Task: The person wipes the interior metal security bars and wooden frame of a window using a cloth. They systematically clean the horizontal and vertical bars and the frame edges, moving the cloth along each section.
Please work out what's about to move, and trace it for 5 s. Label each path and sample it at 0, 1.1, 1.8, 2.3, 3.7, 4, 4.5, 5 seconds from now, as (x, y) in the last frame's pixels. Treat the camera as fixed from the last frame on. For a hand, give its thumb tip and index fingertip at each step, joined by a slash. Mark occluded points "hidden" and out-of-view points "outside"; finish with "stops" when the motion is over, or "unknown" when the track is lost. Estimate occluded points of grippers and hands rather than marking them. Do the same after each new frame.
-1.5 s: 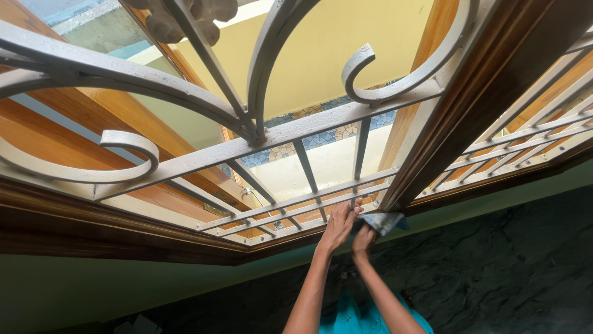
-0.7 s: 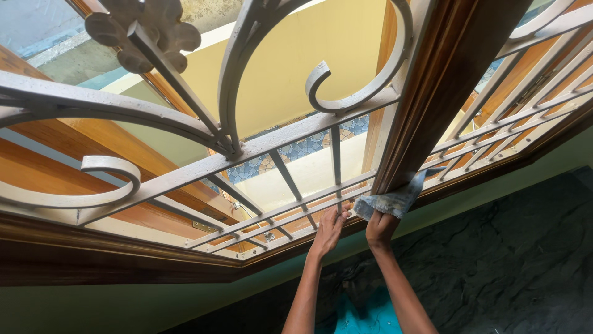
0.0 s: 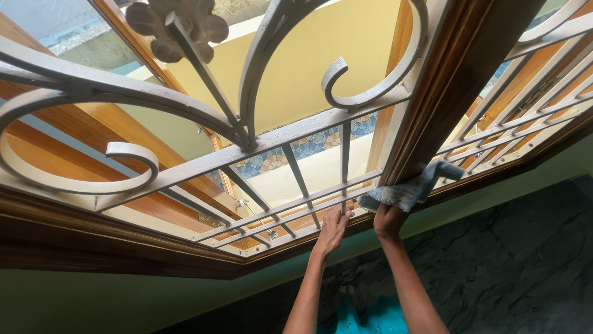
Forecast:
light blue cleaning cloth: (405, 192) (421, 168) (415, 164) (414, 183) (585, 119) outside (550, 136) (465, 161)
left hand: (350, 210)/(351, 210) (350, 210)/(349, 205) (361, 222)/(349, 204) (359, 220)/(347, 202) (429, 151)/(380, 131) (423, 151)/(369, 134) (432, 150)/(383, 129) (428, 154)/(379, 131)
right hand: (385, 195)/(394, 184) (390, 171)/(432, 153) (386, 168)/(422, 152) (386, 193)/(404, 175) (561, 122)/(576, 112) (577, 115)/outside (534, 129)/(541, 128) (445, 161)/(455, 156)

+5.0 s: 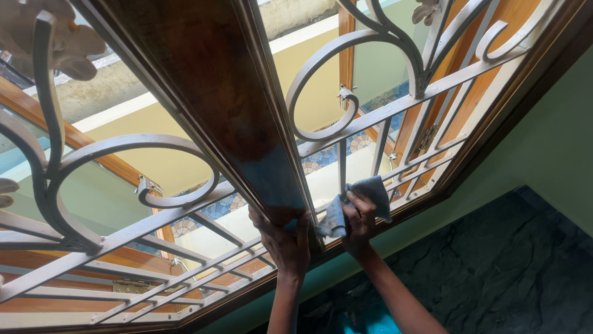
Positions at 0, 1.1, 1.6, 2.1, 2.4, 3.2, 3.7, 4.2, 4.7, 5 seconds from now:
light blue cleaning cloth: (353, 206) (460, 153) (454, 172) (378, 210) (337, 236) (440, 174) (445, 174) (422, 200) (420, 201) (419, 196)
left hand: (306, 213)/(254, 202) (301, 217)/(246, 211) (300, 215)/(246, 212) (303, 215)/(249, 209) (308, 217)/(253, 208) (302, 220)/(249, 215) (299, 218)/(249, 213) (298, 222)/(244, 220) stops
right hand: (337, 207)/(343, 203) (448, 156)/(451, 148) (450, 169)/(449, 162) (361, 213)/(357, 207) (329, 239)/(323, 229) (432, 179)/(426, 171) (423, 183)/(439, 167) (423, 209)/(417, 195) (422, 208)/(414, 195) (415, 203)/(412, 188)

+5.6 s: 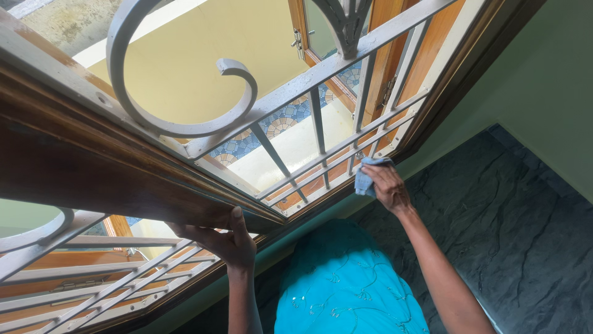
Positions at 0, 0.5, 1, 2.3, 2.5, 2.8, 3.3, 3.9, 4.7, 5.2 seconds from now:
light blue cleaning cloth: (370, 173) (359, 170) (333, 194) (309, 198) (306, 198) (309, 196) (304, 213) (297, 212) (346, 191) (337, 193)
left hand: (236, 211)/(171, 217) (232, 212)/(166, 221) (231, 212)/(164, 222) (230, 216)/(165, 224) (226, 218)/(162, 221) (225, 216)/(162, 219) (225, 216)/(169, 215) (226, 218)/(169, 217) (313, 199)/(301, 172) (316, 195)/(298, 165)
right hand: (376, 177)/(364, 169) (363, 178)/(355, 162) (338, 194)/(335, 177) (309, 211)/(301, 187) (308, 210)/(297, 183) (316, 210)/(300, 188) (309, 219)/(294, 206) (304, 217)/(285, 208) (350, 198)/(336, 188) (340, 203)/(327, 193)

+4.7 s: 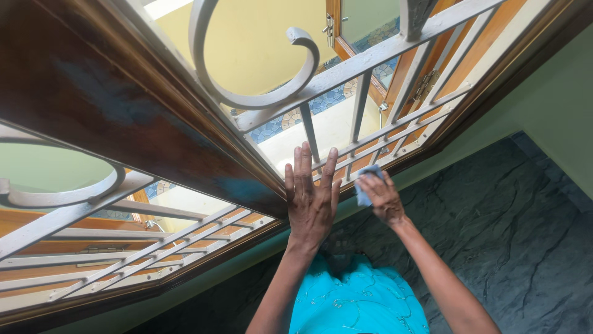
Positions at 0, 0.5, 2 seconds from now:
light blue cleaning cloth: (368, 184) (359, 185) (382, 178)
right hand: (372, 190)/(359, 179) (361, 195)/(349, 183) (372, 187)/(395, 172)

